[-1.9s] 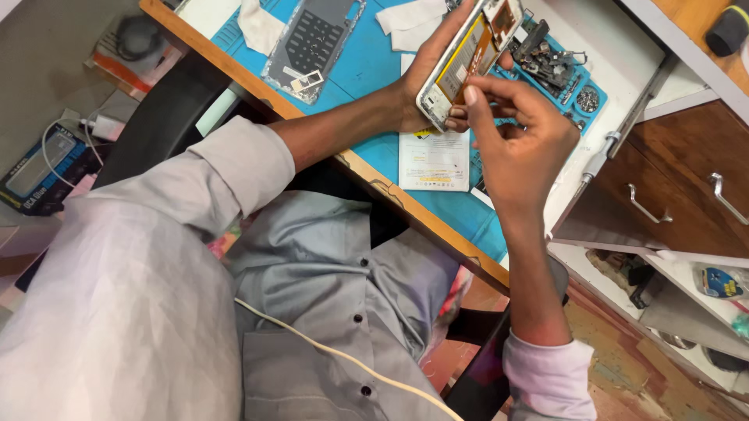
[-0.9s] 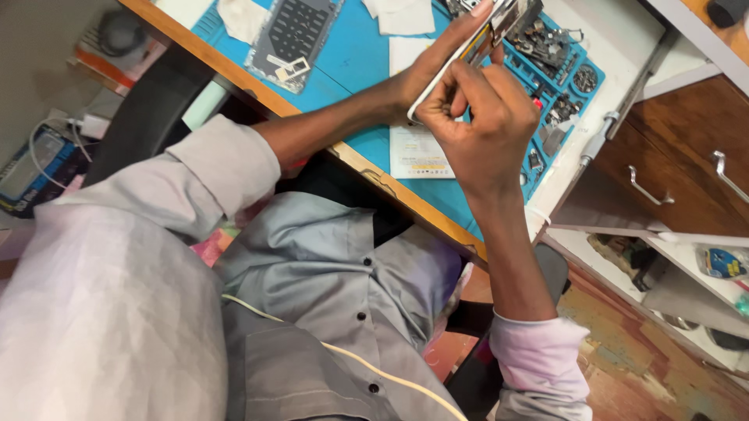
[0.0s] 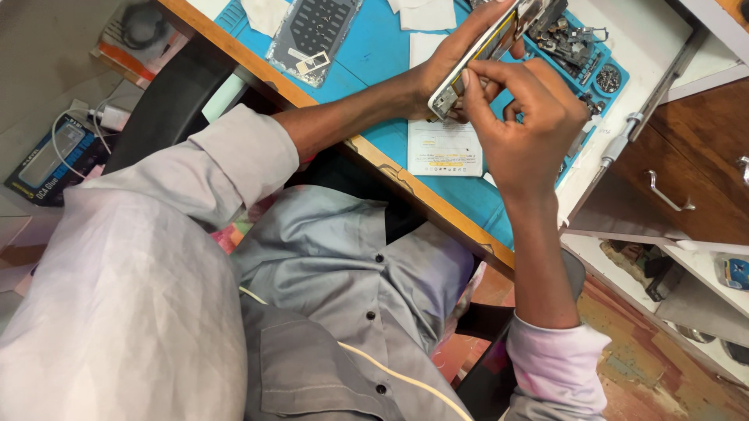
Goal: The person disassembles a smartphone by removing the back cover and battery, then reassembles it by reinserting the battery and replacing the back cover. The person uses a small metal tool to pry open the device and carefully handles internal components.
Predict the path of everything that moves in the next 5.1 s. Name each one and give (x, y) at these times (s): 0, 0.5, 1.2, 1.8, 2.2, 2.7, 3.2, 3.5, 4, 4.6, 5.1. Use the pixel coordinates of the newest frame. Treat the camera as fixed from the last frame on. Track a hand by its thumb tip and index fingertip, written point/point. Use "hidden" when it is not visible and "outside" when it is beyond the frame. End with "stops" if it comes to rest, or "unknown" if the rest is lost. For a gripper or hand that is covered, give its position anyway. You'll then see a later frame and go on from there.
opened white smartphone with exposed battery: (488, 51) (490, 50) (498, 40) (482, 42) (480, 39) (476, 35) (482, 35) stops
left hand: (499, 6)/(521, 59) (491, 70)/(510, 9) (496, 22)/(503, 88) outside/(502, 65) outside/(500, 62) outside/(510, 32) outside/(498, 64) outside/(500, 67) (484, 29)/(511, 18) (497, 64)/(502, 1) (489, 13)/(508, 53)
right hand: (472, 74)/(475, 64) (468, 81)/(475, 78) (468, 78)/(475, 61) (528, 64)/(527, 78) outside/(732, 100) (446, 81)/(451, 62) (457, 65)/(464, 61) (460, 67)/(463, 63) (464, 63)/(468, 61) (468, 54)/(472, 58) (457, 69)/(467, 65)

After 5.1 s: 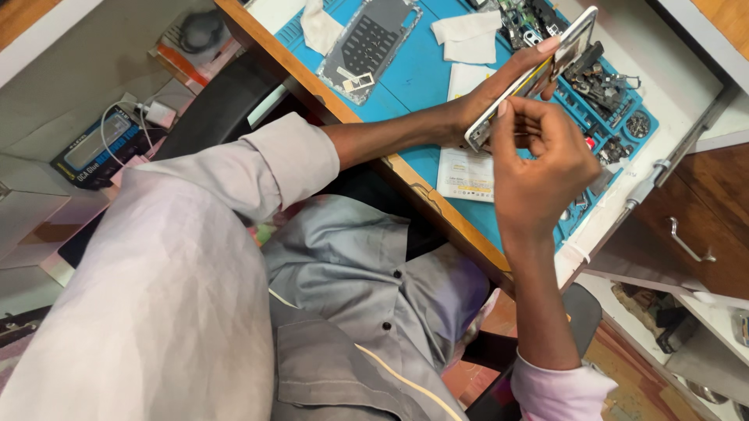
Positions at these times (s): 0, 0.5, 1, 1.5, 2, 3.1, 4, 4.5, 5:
opened white smartphone with exposed battery: (532, 78) (537, 82) (538, 87) (530, 85) (542, 103) (550, 99) (567, 143) (564, 162) (555, 166)
left hand: (534, 57)/(546, 94) (539, 109)/(556, 55) (542, 58)/(542, 109) (529, 48)/(543, 107) (562, 63)/(552, 134) (556, 44)/(579, 122) (552, 77)/(565, 54) (549, 99)/(555, 94) (543, 105)/(547, 101)
right hand: (506, 105)/(515, 102) (503, 111)/(516, 116) (623, 118)/(597, 135) (644, 141)/(664, 138) (595, 97)/(638, 69) (600, 104)/(607, 82) (594, 106)/(581, 100) (576, 117)/(580, 96) (562, 118)/(565, 102)

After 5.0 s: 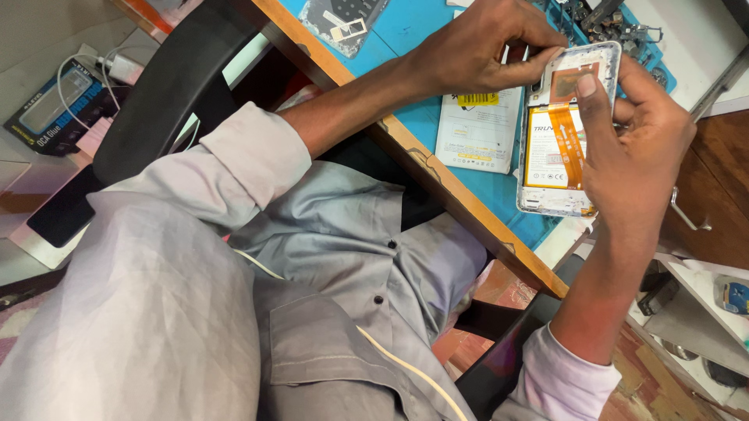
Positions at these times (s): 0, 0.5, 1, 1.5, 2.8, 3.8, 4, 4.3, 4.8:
opened white smartphone with exposed battery: (566, 129) (567, 128) (561, 129) (553, 128) (543, 126) (526, 132) (527, 131) (534, 126) (537, 125)
left hand: (556, 60)/(560, 56) (551, 51)/(565, 37) (550, 63)/(540, 52) (531, 62)/(531, 50) (560, 53)/(563, 48) (538, 63)/(532, 49) (541, 57)/(536, 43) (546, 54)/(544, 39) (548, 54)/(547, 40)
right hand: (583, 72)/(585, 54) (591, 72)/(591, 52) (575, 72)/(578, 52) (565, 77)/(577, 42) (554, 81)/(558, 64) (535, 84)/(537, 63) (538, 83)/(541, 64) (543, 79)/(540, 63) (550, 78)/(547, 59)

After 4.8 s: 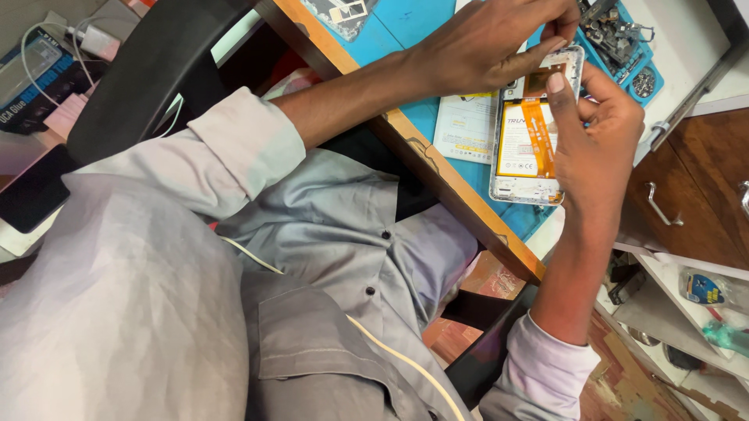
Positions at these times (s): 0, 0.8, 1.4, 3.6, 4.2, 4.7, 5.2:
opened white smartphone with exposed battery: (535, 124) (542, 122) (541, 120) (550, 112) (552, 107) (548, 106) (540, 107)
left hand: (551, 52)/(551, 37) (551, 1)/(557, 15) (546, 4)/(548, 18) unknown
right hand: (552, 76)/(549, 57) (566, 72)/(557, 61) (564, 76)/(558, 65) (574, 62)/(572, 48) (577, 64)/(576, 46) (574, 59)/(571, 49) (564, 62)/(561, 42)

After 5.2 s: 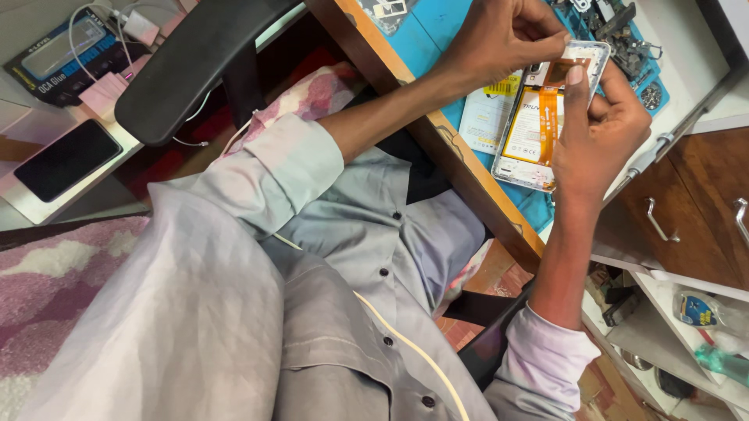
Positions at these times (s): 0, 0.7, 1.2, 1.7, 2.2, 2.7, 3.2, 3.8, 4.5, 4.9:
opened white smartphone with exposed battery: (550, 113) (551, 114) (550, 123) (561, 107) (565, 110) (561, 112) (553, 118) (578, 114) (550, 109) (554, 110)
left hand: (563, 42)/(559, 39) (563, 40)/(555, 37) (569, 52)/(562, 46) (581, 26)/(578, 8) outside outside outside (483, 8)/(488, 0) (582, 335)/(640, 349) (561, 304)/(563, 278)
right hand: (576, 72)/(573, 54) (581, 68)/(583, 50) (578, 80)/(584, 59) (593, 59)/(599, 38) (597, 62)/(599, 45) (592, 64)/(592, 49) (582, 69)/(586, 52) (613, 71)/(600, 68) (580, 65)/(584, 46) (585, 67)/(582, 54)

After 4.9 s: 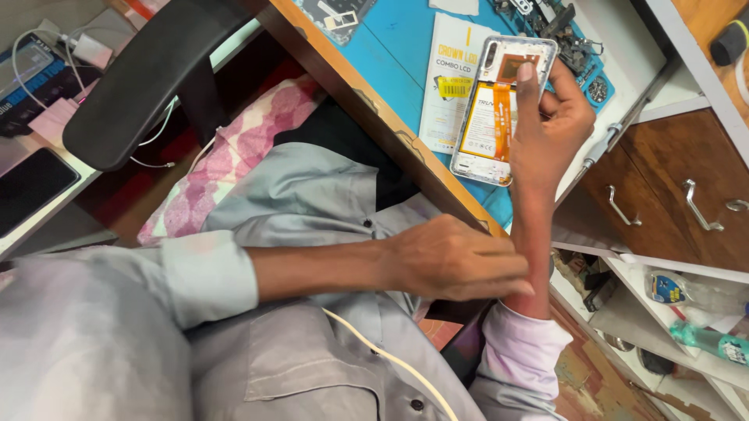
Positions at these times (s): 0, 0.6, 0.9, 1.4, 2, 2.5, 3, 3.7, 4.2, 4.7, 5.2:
opened white smartphone with exposed battery: (502, 110) (505, 106) (494, 105) (446, 112) (464, 107) (482, 108) stops
white charging cable: (351, 332) (351, 332) (351, 332) (239, 275) (30, 205) outside outside (2, 82) outside outside outside
left hand: (520, 299)/(520, 273) outside/(456, 393) (364, 397)/(367, 359) (173, 368)/(119, 369) outside outside unknown
right hand: (526, 68)/(524, 55) (528, 60)/(529, 48) (516, 58)/(518, 45) (455, 65)/(466, 40) (479, 57)/(494, 35) (509, 57)/(523, 41) (505, 58)/(519, 41) (507, 58)/(519, 40) (506, 58)/(517, 42) stops

